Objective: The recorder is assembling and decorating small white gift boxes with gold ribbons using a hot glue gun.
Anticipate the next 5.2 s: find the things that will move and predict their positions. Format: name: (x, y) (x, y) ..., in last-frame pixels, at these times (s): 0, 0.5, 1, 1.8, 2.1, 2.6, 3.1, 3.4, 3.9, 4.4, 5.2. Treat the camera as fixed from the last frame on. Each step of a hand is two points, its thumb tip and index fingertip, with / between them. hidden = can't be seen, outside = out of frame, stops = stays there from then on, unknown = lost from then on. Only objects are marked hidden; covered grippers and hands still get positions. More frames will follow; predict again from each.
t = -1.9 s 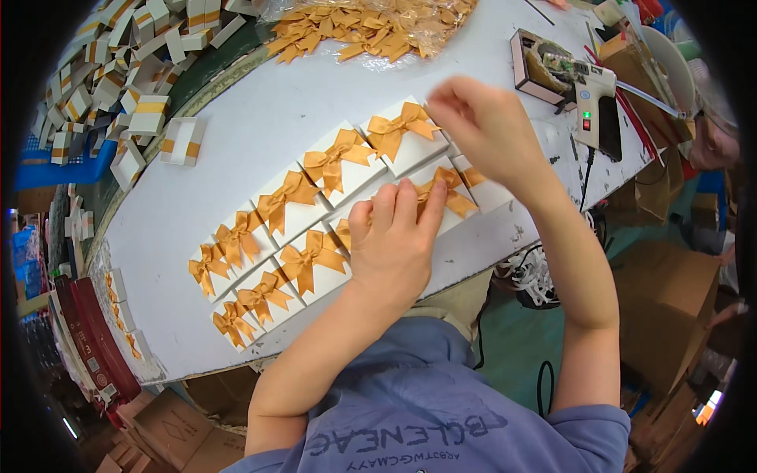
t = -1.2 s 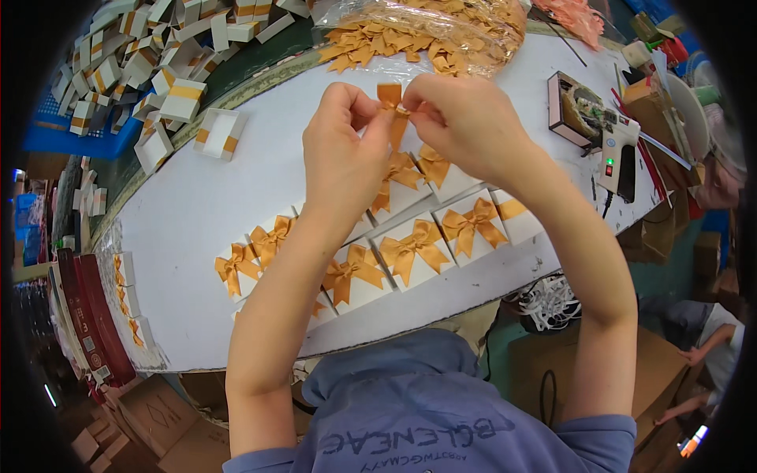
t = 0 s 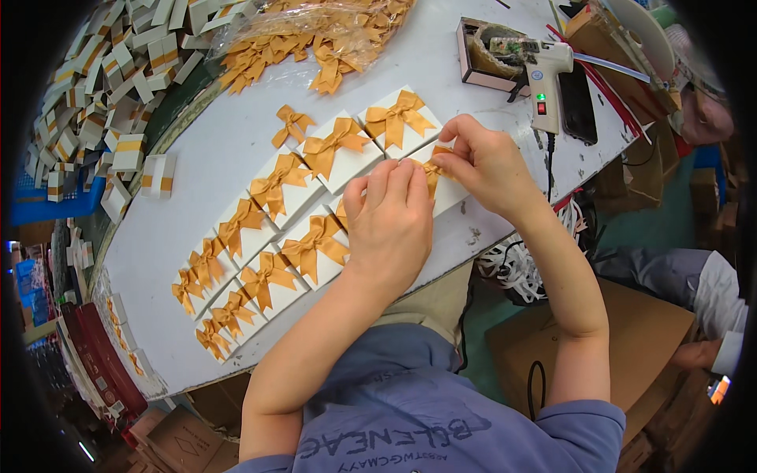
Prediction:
gold ribbon bow: (434, 169) (419, 169) (431, 175) (431, 175) (431, 175) (431, 175) (431, 175) (431, 175) (426, 177) (420, 179) hidden
white box lid with gold bow: (188, 291) (188, 291) (188, 291) (204, 276) (158, 297) (112, 281) (108, 285) stops
white box lid with gold bow: (401, 122) (401, 122) (401, 122) (401, 122) (401, 122) (401, 122) (401, 122) (401, 122) (401, 122) (374, 127) hidden
white box lid with gold bow: (213, 341) (213, 341) (213, 341) (213, 341) (213, 341) (213, 341) (213, 341) (213, 341) (213, 341) (242, 317) (184, 397)
white box lid with gold bow: (234, 316) (234, 316) (234, 316) (234, 316) (234, 316) (234, 316) (234, 316) (234, 316) (234, 316) (273, 284) (197, 373)
white box lid with gold bow: (270, 280) (270, 280) (270, 280) (270, 280) (270, 280) (270, 280) (270, 280) (270, 280) (289, 266) (313, 250) (194, 354)
white box lid with gold bow: (316, 247) (316, 247) (316, 247) (316, 247) (316, 247) (316, 247) (316, 247) (316, 247) (316, 247) (366, 214) hidden
white box lid with gold bow: (444, 183) (436, 177) (439, 175) (439, 175) (439, 175) (439, 175) (439, 175) (439, 175) (439, 175) (424, 183) hidden
left hand: (425, 201)/(422, 168) (434, 215)/(427, 174) (370, 307)/(349, 257) (232, 275)/(195, 250) (167, 287)/(141, 279) (115, 259)/(101, 266) (276, 275)/(217, 212) (295, 274)/(241, 210) (333, 242)/(286, 169) (233, 295)/(189, 249) (245, 366)/(207, 341)
right hand: (441, 159)/(449, 145) (445, 226)/(442, 165) (448, 224)/(450, 142) (243, 293)/(207, 240) unknown

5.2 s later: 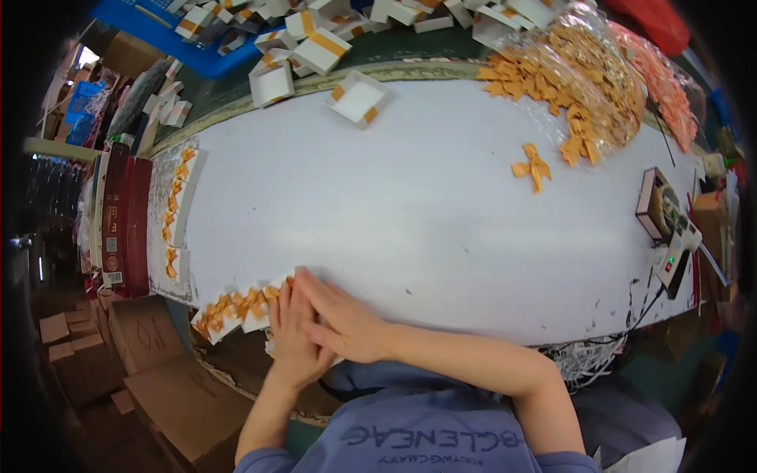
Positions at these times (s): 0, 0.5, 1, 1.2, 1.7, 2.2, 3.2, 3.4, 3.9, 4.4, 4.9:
white lid with gold stripe: hidden hidden hidden hidden hidden hidden (313, 243) (317, 252) (321, 260) (292, 274) (328, 292)
white lid with gold stripe: (357, 99) (357, 99) (381, 99) (378, 93) (385, 94) (391, 95) (366, 272) (366, 272) (365, 261) (354, 260) (348, 262)
white lid with gold stripe: (321, 50) (321, 50) (321, 50) (321, 50) (321, 50) (321, 50) (378, 219) (397, 163) (402, 166) (402, 166) (395, 229)
left hand: (335, 336)/(303, 290) (256, 208)/(243, 176) (298, 24)/(288, 22) (318, 5)/(312, 16) outside (342, 46)/(332, 47) (301, 273)/(302, 273) (286, 278)/(296, 277) (338, 300)/(315, 250) (324, 296)/(266, 260) (375, 314)/(317, 259)
right hand: (317, 326)/(312, 275) (399, 183)/(388, 129) (400, 141)/(404, 123) (397, 139)/(401, 114) unknown

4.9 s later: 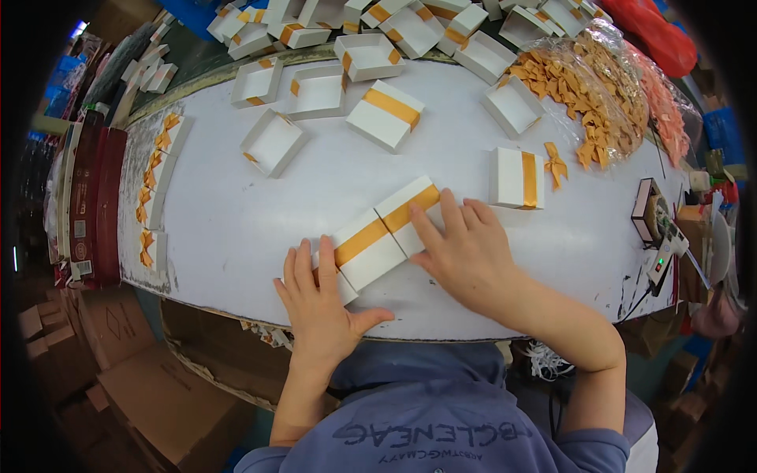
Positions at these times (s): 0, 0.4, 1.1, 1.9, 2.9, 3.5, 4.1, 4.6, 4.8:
white lid with gold stripe: (329, 281) (312, 249) (317, 256) (314, 252) (360, 275) stops
white lid with gold stripe: (364, 250) (359, 234) (378, 251) (377, 250) (423, 270) stops
white lid with gold stripe: (414, 214) (421, 220) (421, 220) (441, 244) (483, 266) stops
white lid with gold stripe: (518, 179) (503, 183) (502, 237) (498, 237) (533, 261) stops
white lid with gold stripe: (386, 115) (386, 115) (425, 130) (546, 236) (571, 263) stops
white lid with gold stripe: (272, 143) (272, 143) (237, 166) (255, 257) (303, 287) stops
white lid with gold stripe: (317, 91) (317, 91) (317, 91) (317, 91) (334, 141) (323, 149) (323, 149) (320, 163) (310, 163)
white lid with gold stripe: (512, 106) (512, 106) (512, 106) (512, 106) (464, 136) stops
white lid with gold stripe: (257, 83) (257, 83) (257, 83) (257, 83) (257, 83) (262, 135) (255, 156) (233, 156) (233, 156)
white lid with gold stripe: (368, 56) (368, 56) (368, 56) (368, 56) (368, 56) (376, 88) (389, 125) (387, 141) (388, 138)
left hand: (389, 306)/(324, 245) (354, 275)/(323, 219) (225, 178)/(238, 166) (243, 265)/(233, 238) (308, 138)/(317, 143) (218, 131)/(241, 134) (256, 189)/(258, 124) (286, 197)/(319, 128) (304, 193)/(314, 127)
right hand: (424, 253)/(419, 204) (494, 213)/(502, 166) (452, 160)/(436, 106) (565, 259)/(548, 214) (479, 127)/(481, 115) (389, 66)/(394, 68) (384, 96)/(379, 104) (390, 143)/(376, 105) (456, 149)/(448, 97)

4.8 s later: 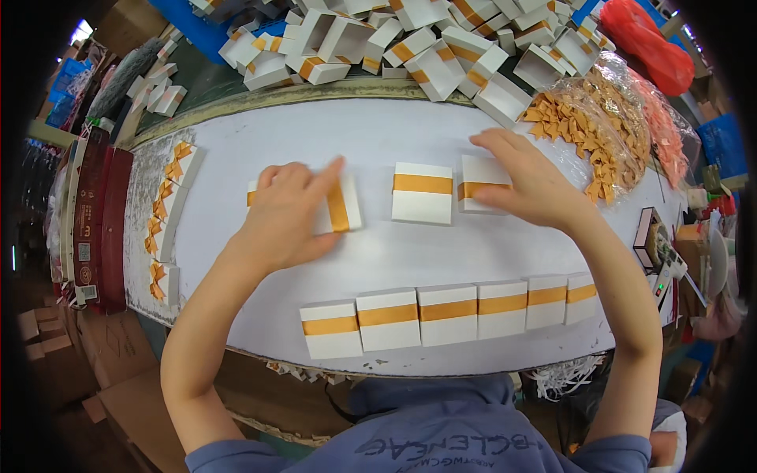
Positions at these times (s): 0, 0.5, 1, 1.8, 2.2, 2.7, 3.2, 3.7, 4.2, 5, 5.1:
white lid with gold stripe: (388, 319) (388, 319) (388, 319) (388, 319) (388, 319) (388, 319) (388, 319) (388, 319) (388, 319) (425, 324) (440, 325)
white lid with gold stripe: (447, 315) (447, 315) (447, 315) (447, 315) (447, 315) (447, 315) (447, 315) (447, 315) (447, 315) (496, 317) (512, 315)
white lid with gold stripe: (502, 310) (502, 310) (502, 310) (502, 310) (502, 310) (502, 310) (502, 310) (502, 310) (502, 310) (542, 311) (555, 308)
white lid with gold stripe: (546, 300) (546, 300) (546, 300) (546, 300) (546, 300) (546, 300) (546, 300) (546, 300) (546, 300) (574, 305) (584, 302)
white lid with gold stripe: (581, 297) (581, 297) (581, 297) (581, 297) (581, 297) (581, 297) (581, 297) (581, 297) (581, 297) (592, 300) (600, 298)
white lid with gold stripe: (330, 330) (330, 330) (330, 330) (330, 330) (330, 330) (330, 330) (330, 330) (330, 330) (330, 330) (385, 338) (401, 341)
white lid with gold stripe: (335, 205) (316, 193) (338, 198) (373, 210) (425, 225) (425, 225) (425, 225) (425, 225) (418, 230) (468, 256) (481, 253)
white lid with gold stripe: (485, 184) (502, 196) (471, 206) (495, 213) (532, 232) (532, 232) (532, 232) (532, 232) (532, 232) (576, 255) (588, 254)
white lid with gold stripe: (255, 199) (258, 204) (286, 198) (331, 206) (363, 229) (363, 229) (363, 229) (363, 229) (363, 236) (427, 264) (444, 262)
white lid with gold stripe: (422, 193) (422, 193) (422, 193) (443, 194) (482, 212) (482, 212) (482, 212) (482, 212) (483, 214) (538, 242) (552, 239)
white lid with gold stripe: (502, 99) (502, 99) (511, 105) (537, 211) (572, 230) (572, 230) (572, 230) (569, 227) (568, 231) (603, 250) (611, 248)
white lid with gold stripe: (435, 70) (435, 70) (435, 70) (435, 70) (435, 70) (293, 203) (290, 242) (298, 273) (314, 238) (373, 268) (387, 269)
left hand: (328, 234)/(340, 168) (298, 243)/(283, 175) (332, 255)/(317, 161) (346, 259)/(347, 173) (402, 125)/(423, 87) (255, 181)/(282, 180) (284, 237)/(283, 210) (269, 250)/(266, 229) (309, 246)/(318, 205) (380, 329)/(377, 275) (389, 329)/(389, 276)
right hand: (479, 196)/(473, 143) (498, 182)/(525, 177) (519, 128)/(525, 124) (538, 181)/(538, 177) (571, 186)/(574, 169) (596, 212)/(596, 200) (604, 221)/(603, 209) (585, 232)/(593, 210) (573, 238)/(580, 211) (572, 286)/(592, 252) (583, 282)/(603, 250)

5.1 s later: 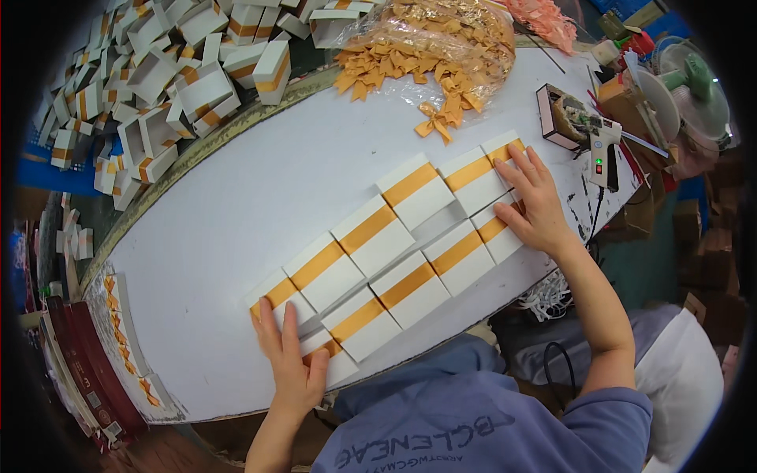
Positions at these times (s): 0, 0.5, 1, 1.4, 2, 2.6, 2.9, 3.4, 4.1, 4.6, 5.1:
hot glue gun: (601, 140) (601, 140) (601, 140) (601, 140) (590, 128) (605, 181) (626, 204) (360, 286) (361, 278) (409, 272) (470, 238)
white lid with gold stripe: (523, 214) (530, 207) (537, 199) stops
white lid with gold stripe: (325, 357) (329, 367) (329, 367) (329, 367) (321, 363) (314, 360) (320, 353) hidden hidden hidden (337, 334)
white lid with gold stripe: (373, 234) (321, 273) stops
white lid with gold stripe: (322, 271) (276, 305) stops
white lid with gold stripe: (414, 190) (418, 187) (426, 193) (432, 198) (429, 206) stops
plastic bag of gold bows: (433, 53) (433, 48) (429, 45) (418, 62) stops
left hand: (314, 349)/(282, 308) (432, 236)/(426, 188) (434, 236)/(419, 192) (429, 245)/(421, 191) (423, 273)/(414, 213) (320, 325)/(282, 276) (292, 330)/(250, 294) (304, 320)/(253, 290) (307, 323)/(251, 294) (371, 338)/(342, 311) (412, 329)/(392, 293)
right hand: (496, 207)/(499, 162) (417, 81)/(446, 56) (365, 64)/(389, 68) (453, 138)/(450, 100) (573, 143)/(573, 143) (586, 202)/(592, 192) (609, 237)/(594, 213) (382, 335)/(370, 321) (395, 329)/(374, 316) (426, 307)/(416, 281) (471, 282)/(462, 262)

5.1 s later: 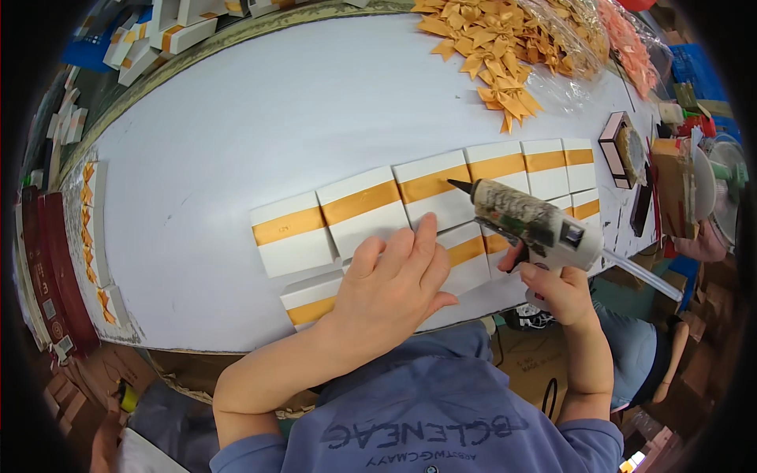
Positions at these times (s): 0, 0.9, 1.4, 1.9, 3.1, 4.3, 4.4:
hot glue gun: (538, 227) (616, 211) (637, 210) (657, 229) (495, 335) (593, 277) (618, 285)
left hand: (436, 301)/(433, 256) (505, 285)/(516, 235) (547, 270)/(557, 218) (542, 308)/(547, 262) (401, 343)/(391, 333) (520, 295)/(522, 280) (519, 299)/(528, 281)
right hand: (520, 271)/(514, 247) (594, 245)/(574, 229) (615, 233)/(601, 228) (650, 271)/(628, 242) (488, 355)/(473, 325) (561, 306)/(562, 276) (586, 314)/(578, 274)

